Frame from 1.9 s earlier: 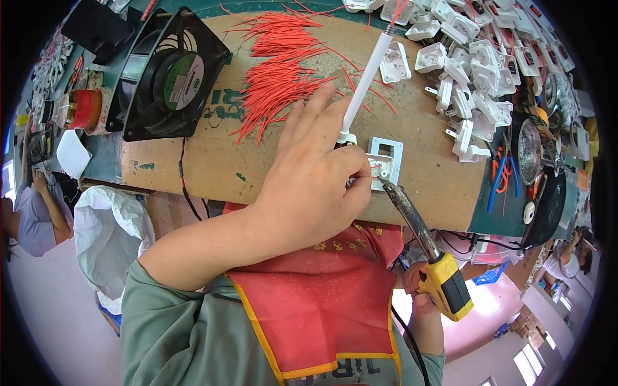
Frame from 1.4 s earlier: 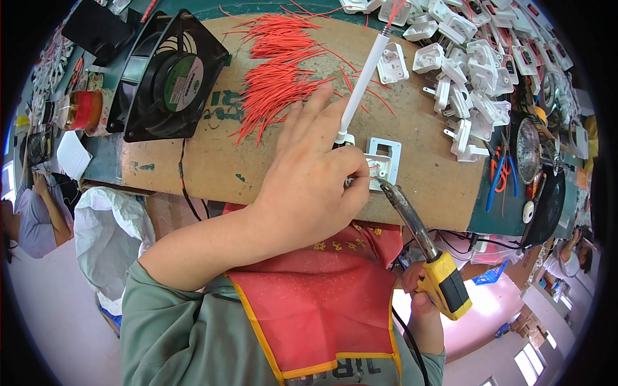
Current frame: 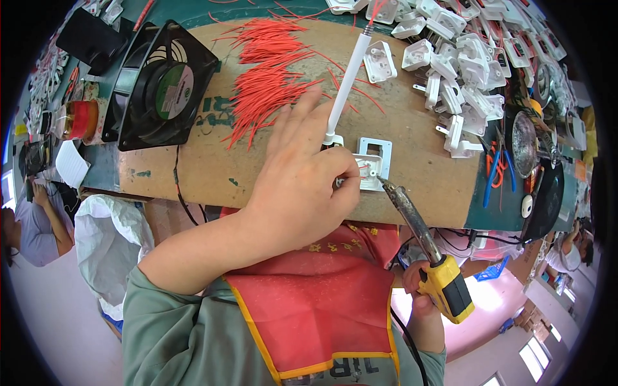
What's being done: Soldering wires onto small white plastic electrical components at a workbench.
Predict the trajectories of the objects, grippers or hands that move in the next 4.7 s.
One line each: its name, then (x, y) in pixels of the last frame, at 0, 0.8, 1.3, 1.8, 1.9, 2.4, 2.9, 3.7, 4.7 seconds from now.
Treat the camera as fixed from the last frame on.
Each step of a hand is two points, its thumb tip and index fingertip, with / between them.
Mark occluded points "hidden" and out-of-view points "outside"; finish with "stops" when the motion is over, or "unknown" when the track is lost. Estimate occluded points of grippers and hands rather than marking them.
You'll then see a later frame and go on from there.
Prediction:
yellow soldering gun: (438, 266) (428, 264) (463, 268) (532, 204) (533, 216) (496, 184) (482, 160) (499, 176) (491, 183)
white lamp stem assembly with plug base: (339, 137) (338, 138) (339, 138) (317, 137) (317, 140) (323, 139) (339, 150) hidden hidden
white plastic plug base: (380, 62) (380, 62) (380, 62) (380, 62) (380, 62) (380, 62) (380, 62) (380, 62) (376, 113)
left hand: (341, 176)/(342, 173) (342, 177)/(340, 176) (347, 177)/(342, 173) (335, 177)/(332, 175) (333, 179)/(330, 176) (339, 179)/(338, 173) (329, 189)/(349, 161) (100, 243)/(79, 246) (362, 142)/(377, 128)
right hand: (415, 299)/(415, 285) (405, 295)/(408, 283) (434, 310)/(442, 255) (510, 227)/(515, 216) (511, 232)/(517, 218) (483, 235)/(466, 184) (469, 215)/(449, 165) (481, 220)/(470, 172) (466, 229)/(461, 178)

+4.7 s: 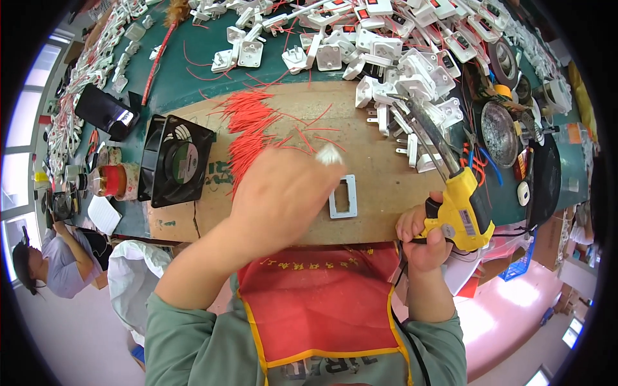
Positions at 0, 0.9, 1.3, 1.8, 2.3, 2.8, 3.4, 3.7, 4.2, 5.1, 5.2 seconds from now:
yellow soldering gun: (459, 185) (449, 181) (447, 179) (451, 181) (444, 179) (442, 179) (441, 179) (442, 178) (441, 175) (450, 177) (454, 176)
white plastic plug base: (329, 156) (319, 186) (330, 199) (334, 204) stops
white lamp stem with switch housing and red wires: hidden hidden hidden hidden hidden hidden hidden (316, 39) (316, 42) (297, 143) (294, 156)
left hand: (323, 182)/(331, 168) (315, 208)/(328, 195) (316, 217)/(331, 201) (330, 229)/(342, 209) (244, 55)/(241, 45) (334, 19)/(326, 10) (325, 22)/(316, 19) (306, 29)/(293, 22) (312, 41)/(307, 36) (290, 202)/(292, 185) (292, 219)/(298, 204)
right hand: (439, 234)/(431, 188) (429, 235)/(424, 184) (430, 236)/(419, 184) (433, 230)/(428, 184) (430, 226)/(422, 185) (428, 225)/(418, 185) (427, 229)/(416, 186) (428, 228)/(418, 184) (426, 225)/(416, 183) (434, 227)/(424, 183) (436, 226)/(425, 182)

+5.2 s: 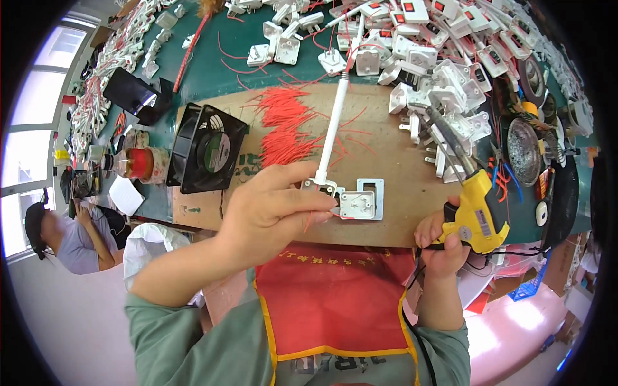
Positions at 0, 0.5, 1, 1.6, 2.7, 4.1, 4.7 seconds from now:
yellow soldering gun: (475, 189) (477, 188) (476, 189) (478, 196) (475, 197) (449, 250) (449, 250)
white lamp stem with switch housing and red wires: (326, 156) (326, 164) (326, 178) (323, 173) stops
left hand: (319, 217)/(326, 203) (317, 202)/(330, 192) (309, 211)/(326, 200) (334, 226)/(343, 212) (336, 224)/(348, 209) (342, 221)/(354, 203) (343, 221)/(353, 203)
right hand: (454, 236)/(448, 193) (455, 237)/(451, 191) (455, 238)/(451, 192) (454, 244)/(451, 197) (450, 246)/(448, 196) (446, 296)/(438, 266) (445, 295)/(440, 269)

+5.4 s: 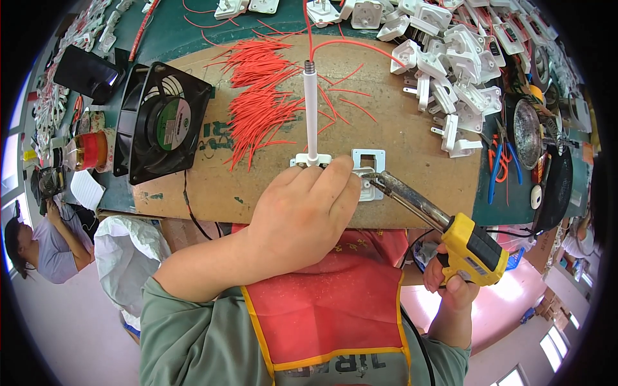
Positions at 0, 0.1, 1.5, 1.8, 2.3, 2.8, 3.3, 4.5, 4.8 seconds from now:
yellow soldering gun: (455, 234) (454, 234) (471, 244) (470, 243) (473, 238) (462, 243) (433, 252) (429, 246) (441, 248)
white lamp stem with switch housing and red wires: (312, 137) (311, 137) (311, 137) (310, 138) (314, 139) (320, 139) (327, 139) stops
left hand: (337, 200)/(350, 179) (337, 201)/(349, 179) (336, 200)/(348, 179) (337, 200)/(348, 179) (283, 204)/(298, 190) (299, 196)/(319, 188) (311, 190)/(314, 180) unknown
right hand: (452, 286)/(440, 240) (452, 287)/(441, 239) (459, 300)/(452, 233) (459, 296)/(452, 233) (466, 292)/(448, 234) (448, 303)/(440, 236) (417, 302)/(412, 269) (416, 297)/(413, 263) (426, 303)/(417, 244)

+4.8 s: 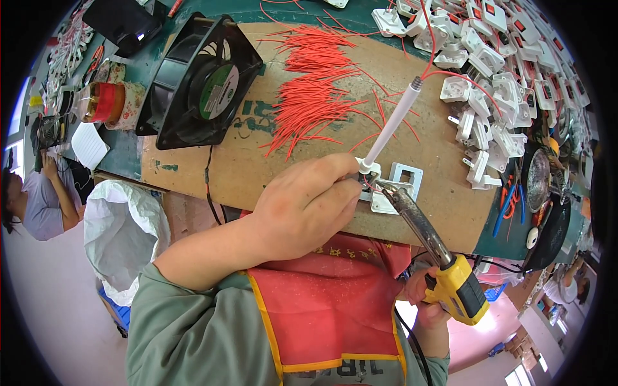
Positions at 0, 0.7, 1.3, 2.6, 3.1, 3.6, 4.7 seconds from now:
yellow soldering gun: (451, 269) (459, 268) (466, 267) (484, 256) (485, 257) (488, 254) (465, 257)
black square cooling fan: (201, 83) (201, 83) (201, 83) (215, 57) (225, 35) (224, 33) (215, 39)

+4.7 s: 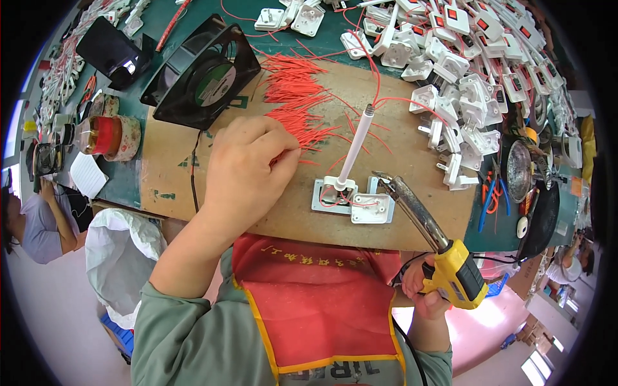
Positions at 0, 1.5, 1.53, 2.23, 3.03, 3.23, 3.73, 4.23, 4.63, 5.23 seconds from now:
yellow soldering gun: (448, 255) (424, 273) (424, 273) (423, 272) (420, 269) (420, 270) (428, 274) (441, 273) (451, 264) (456, 263)
short red wire: (281, 158) (336, 204) stops
left hand: (292, 150)/(287, 146) (323, 230)/(333, 211) (322, 230)/(332, 211) (327, 217)/(329, 207) (325, 215)/(327, 206) stops
right hand: (430, 305)/(424, 251) (410, 314)/(408, 289) (411, 314)/(408, 288) (410, 313)/(406, 286) (404, 311)/(406, 278) (404, 311)/(406, 278) (411, 313)/(409, 286) (423, 318)/(420, 268) (437, 310)/(427, 267) (431, 312)/(437, 259)

